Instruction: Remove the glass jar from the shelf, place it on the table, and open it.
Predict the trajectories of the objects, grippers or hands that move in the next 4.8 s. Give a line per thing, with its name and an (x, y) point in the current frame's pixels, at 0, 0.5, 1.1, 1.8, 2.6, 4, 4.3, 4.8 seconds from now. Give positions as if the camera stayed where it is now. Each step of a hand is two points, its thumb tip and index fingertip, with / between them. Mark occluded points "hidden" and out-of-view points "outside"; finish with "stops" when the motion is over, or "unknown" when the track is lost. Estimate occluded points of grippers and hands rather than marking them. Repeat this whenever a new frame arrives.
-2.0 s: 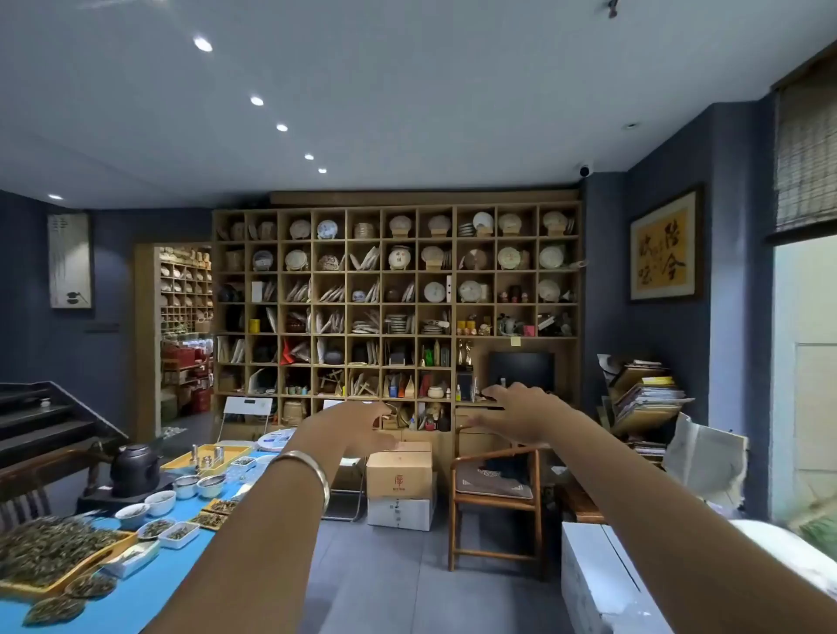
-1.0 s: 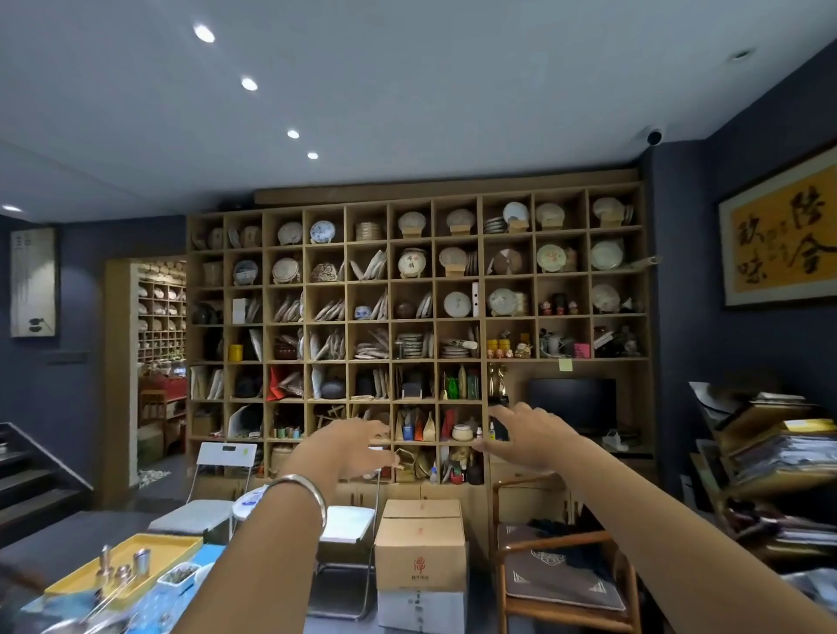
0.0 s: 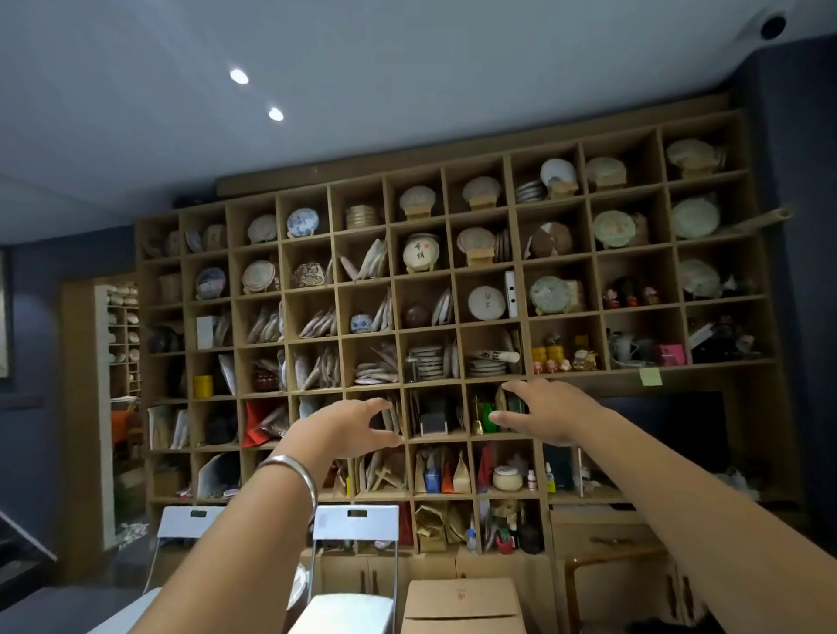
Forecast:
clear glass jar: (411, 370) (411, 370) (411, 370) (411, 370) (413, 367) (362, 387) (313, 411) (255, 492)
glass lid with knob: hidden (411, 357) (411, 357) (411, 357) (411, 356) (361, 370) (312, 389) (253, 448)
left hand: (399, 438)/(390, 401) (396, 402)/(393, 379) (403, 388)/(403, 373) (414, 380)/(412, 369) (409, 358)/(405, 355) (371, 379)/(369, 372) (324, 400)/(318, 393) (273, 462)/(267, 453)
right hand: (489, 412)/(504, 382) (453, 398)/(465, 379) (435, 377)/(445, 364) (433, 371)/(438, 364) (409, 373)/(418, 369) (362, 396)/(360, 388) (322, 419)/(308, 410) (291, 497)/(248, 486)

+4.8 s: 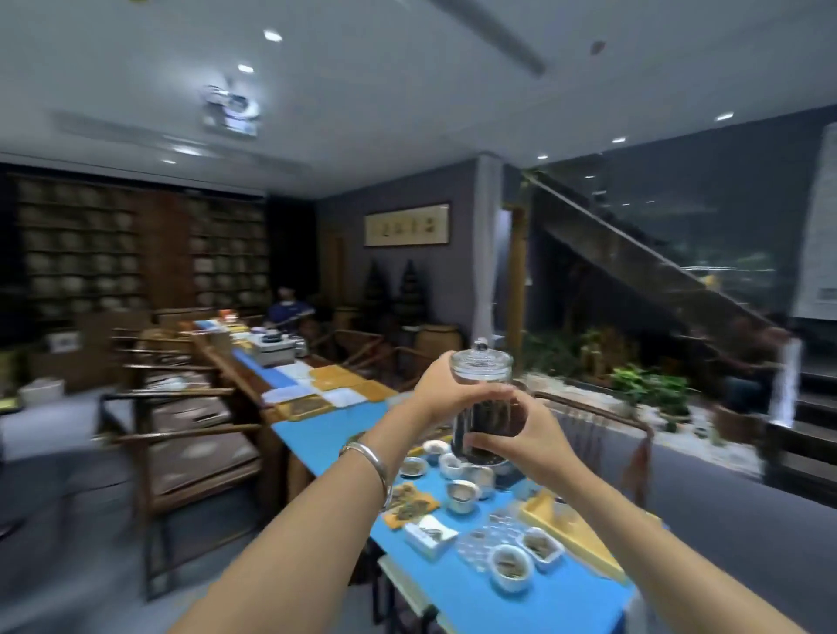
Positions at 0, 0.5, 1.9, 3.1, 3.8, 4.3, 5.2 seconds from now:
clear glass jar: (481, 410) (202, 381) (220, 328) (331, 367) (337, 407) stops
glass lid with knob: (481, 357) (200, 340) (220, 311) (331, 354) (335, 394) (334, 392) (336, 383)
left hand: (507, 397)/(499, 377) (220, 366)/(218, 353) (229, 322)/(229, 314) (330, 366)/(339, 358) (332, 408)/(344, 400) stops
right hand: (466, 442)/(484, 400) (180, 403)/(205, 372) (211, 337)/(223, 324) (320, 369)/(335, 362) (327, 412)/(341, 403) (332, 393)/(347, 393) (338, 390)/(345, 392)

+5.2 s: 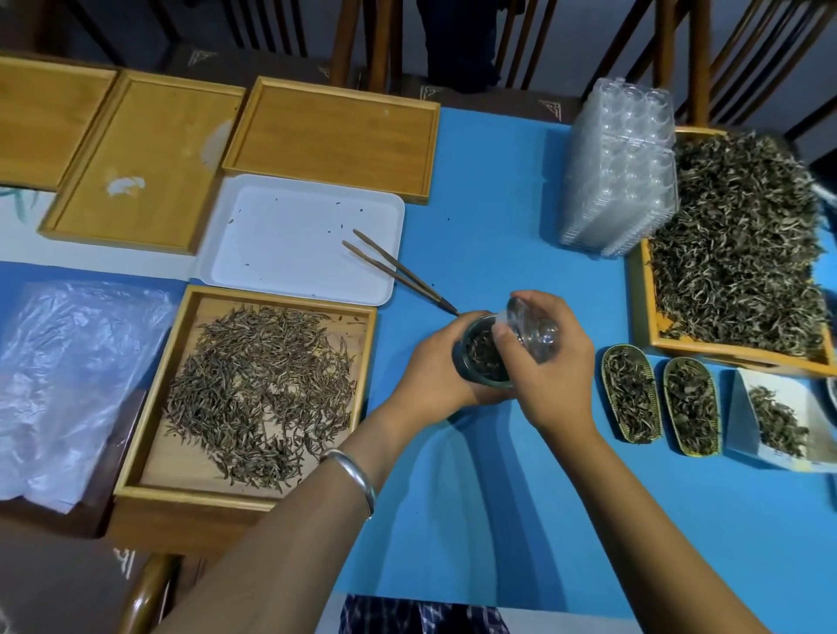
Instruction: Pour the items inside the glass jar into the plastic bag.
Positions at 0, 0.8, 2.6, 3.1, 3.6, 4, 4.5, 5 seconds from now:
clear glass jar: (484, 354) (493, 352) hidden hidden hidden (485, 360) (501, 362) (501, 362)
glass lid with knob: (532, 327) (537, 385) hidden hidden hidden hidden (574, 416) (574, 416)
translucent plastic bag: (76, 386) (76, 386) (76, 386) (122, 367) (179, 345) (234, 324) (434, 424) (448, 479)
right hand: (499, 324)/(513, 301) (568, 363)/(532, 367) unknown

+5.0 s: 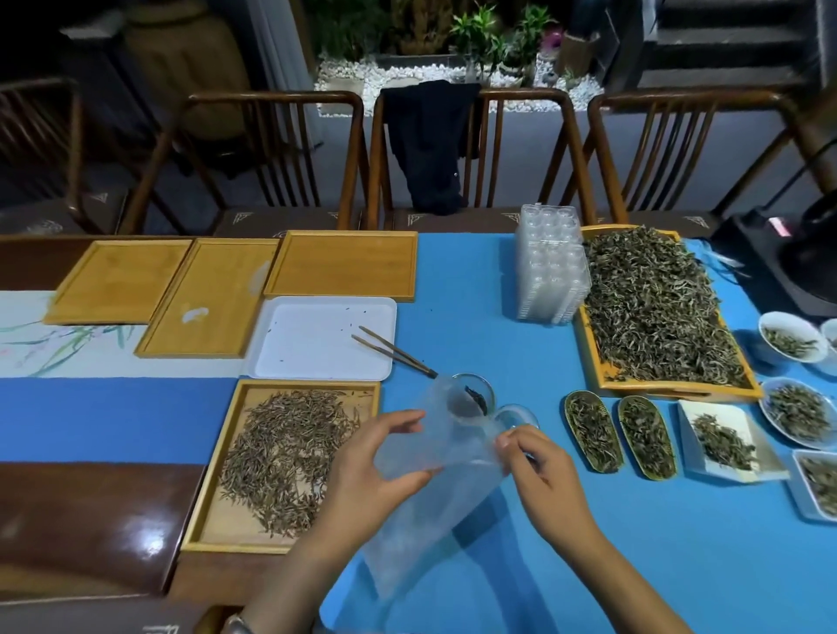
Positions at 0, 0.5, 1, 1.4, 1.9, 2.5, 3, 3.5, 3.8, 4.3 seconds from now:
clear glass jar: (468, 403) (468, 403) (465, 409) (469, 407) (491, 402) (522, 417) (528, 425) (511, 425) (504, 437) (464, 427)
translucent plastic bag: (429, 484) (432, 542) (443, 543) (451, 533) (445, 478) (481, 461) (491, 468) (478, 465) (466, 473) (447, 478)
left hand: (444, 468)/(424, 406) (440, 507)/(408, 432) (447, 509)/(409, 456) (436, 496)/(438, 482) (411, 437)/(423, 425) (446, 417)/(456, 417) (453, 423)/(462, 426) (440, 427)/(448, 430) (435, 433)/(443, 436) (421, 438)/(428, 439)
right hand: (500, 440)/(502, 471) (517, 435)/(519, 426) (452, 438)/(466, 388) (452, 435)/(468, 386) (502, 448)/(474, 378) (548, 471)/(508, 399) (551, 466)/(509, 403) (544, 454)/(486, 390) (534, 455)/(480, 388) (490, 459)/(464, 387)

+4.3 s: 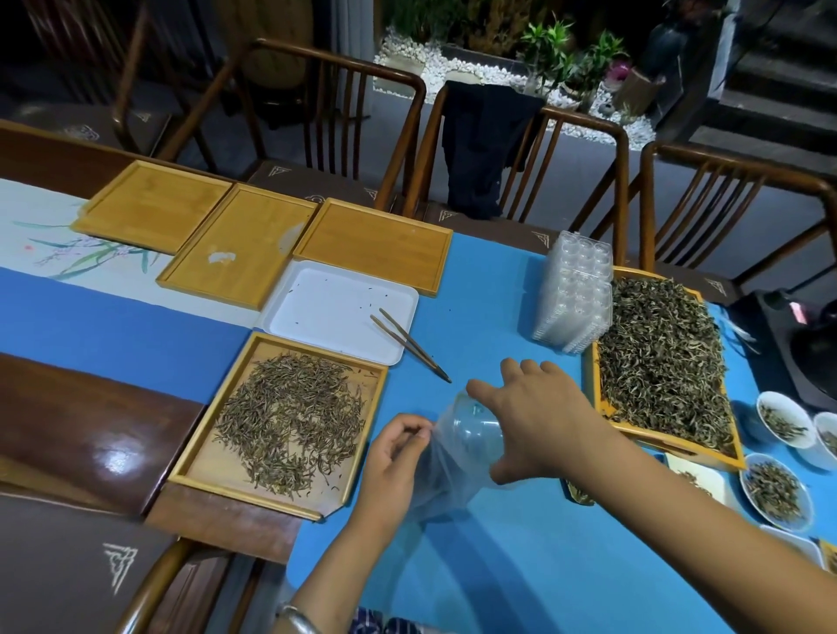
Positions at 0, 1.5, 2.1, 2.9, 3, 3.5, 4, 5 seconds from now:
clear glass jar: (476, 430) (470, 473) (480, 470) (550, 410) (545, 387) (496, 382) stops
translucent plastic bag: (445, 473) (446, 485) (444, 483) (432, 454) (431, 453) (434, 455) (443, 456) (414, 425)
left hand: (426, 430)/(435, 432) (426, 441)/(435, 445) (419, 441)/(428, 444) (391, 429)/(397, 427) (390, 427)/(398, 425) (403, 426)/(410, 424) (410, 425)/(415, 420) (373, 444)/(372, 409)
right hand: (491, 465)/(480, 392) (486, 515)/(488, 453) (485, 522)/(483, 445) (533, 438)/(557, 376) (523, 407)/(558, 357) (477, 394)/(511, 357) (527, 417)/(550, 388) (460, 415)/(450, 429)

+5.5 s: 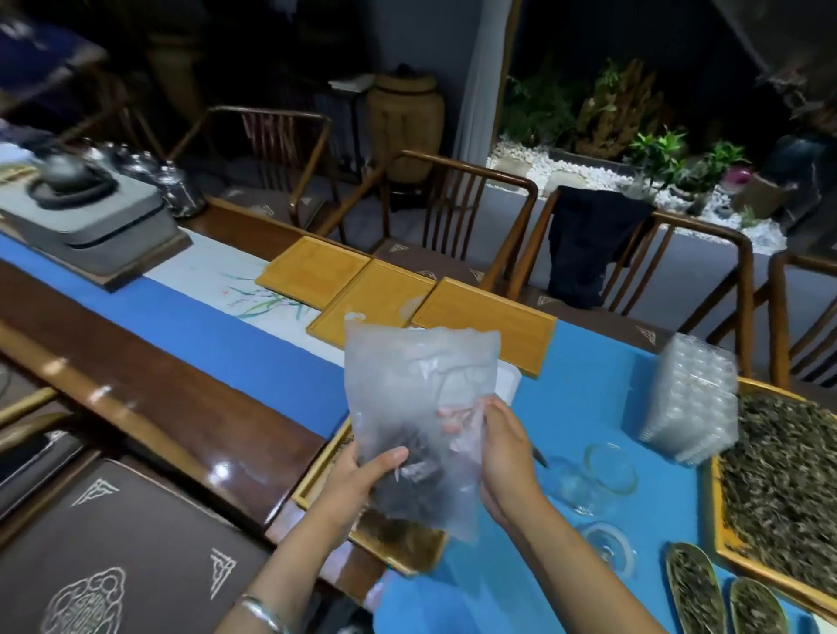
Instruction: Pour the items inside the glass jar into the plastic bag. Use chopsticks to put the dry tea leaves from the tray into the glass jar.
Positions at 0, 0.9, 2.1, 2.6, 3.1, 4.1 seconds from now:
clear glass jar: (595, 477) (595, 477) (595, 477) (595, 477) (575, 475) (527, 537)
translucent plastic bag: (418, 418) (289, 404) (303, 402) stops
left hand: (409, 455)/(404, 431) (273, 407)/(267, 410) (453, 417)/(464, 391) (584, 484)/(588, 441) (570, 492)/(575, 442) (488, 529)/(501, 484)
right hand: (476, 408)/(452, 417) (301, 388)/(325, 395) (546, 467)/(550, 469) (596, 496)/(636, 477) (565, 485)/(593, 455) (547, 585)/(554, 517)

